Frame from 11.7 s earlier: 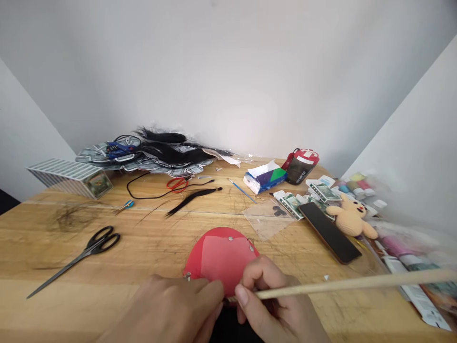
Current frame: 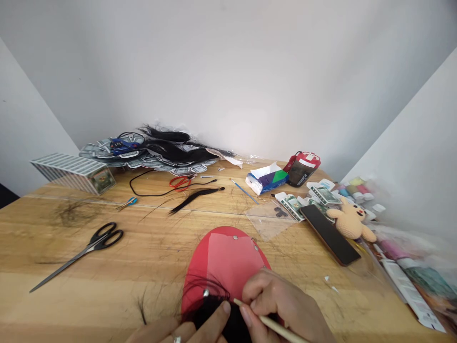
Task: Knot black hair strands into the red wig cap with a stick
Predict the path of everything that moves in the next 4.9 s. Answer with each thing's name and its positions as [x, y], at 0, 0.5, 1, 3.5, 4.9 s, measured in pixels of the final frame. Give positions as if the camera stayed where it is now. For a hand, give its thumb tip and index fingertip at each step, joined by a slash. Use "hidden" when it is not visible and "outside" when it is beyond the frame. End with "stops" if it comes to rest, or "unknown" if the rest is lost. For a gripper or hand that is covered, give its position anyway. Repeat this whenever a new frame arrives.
wooden stick with hook tip: [273, 325] [283, 325] [359, 301] [334, 275] [349, 301]
thin looped bunch of black hair strands: hidden hidden [226, 290] hidden [215, 284]
right hand: [246, 299]/[252, 330] [245, 298]/[255, 321] [246, 286]/[253, 308] [250, 283]/[247, 298] [247, 293]/[250, 312]

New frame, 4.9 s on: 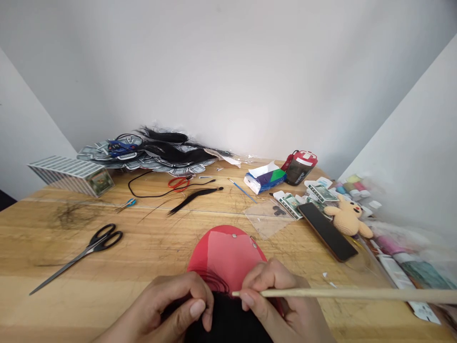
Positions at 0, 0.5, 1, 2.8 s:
wooden stick with hook tip: [343, 293] [305, 318] [243, 309] [319, 267]
left hand: [209, 293]/[206, 329] [204, 297]/[200, 332] [205, 296]/[200, 330] [194, 301]/[193, 334]
right hand: [245, 288]/[248, 307] [246, 303]/[255, 318] [240, 302]/[247, 337] [243, 270]/[259, 302]

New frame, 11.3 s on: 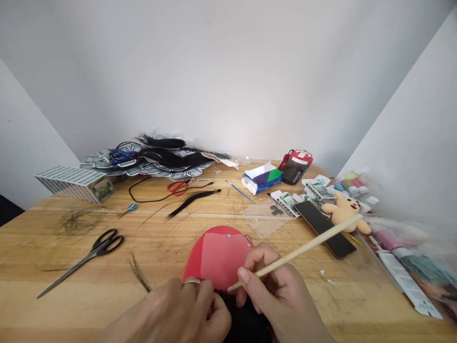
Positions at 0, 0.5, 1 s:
right hand: [236, 267]/[242, 287] [235, 262]/[241, 279] [234, 269]/[247, 280]

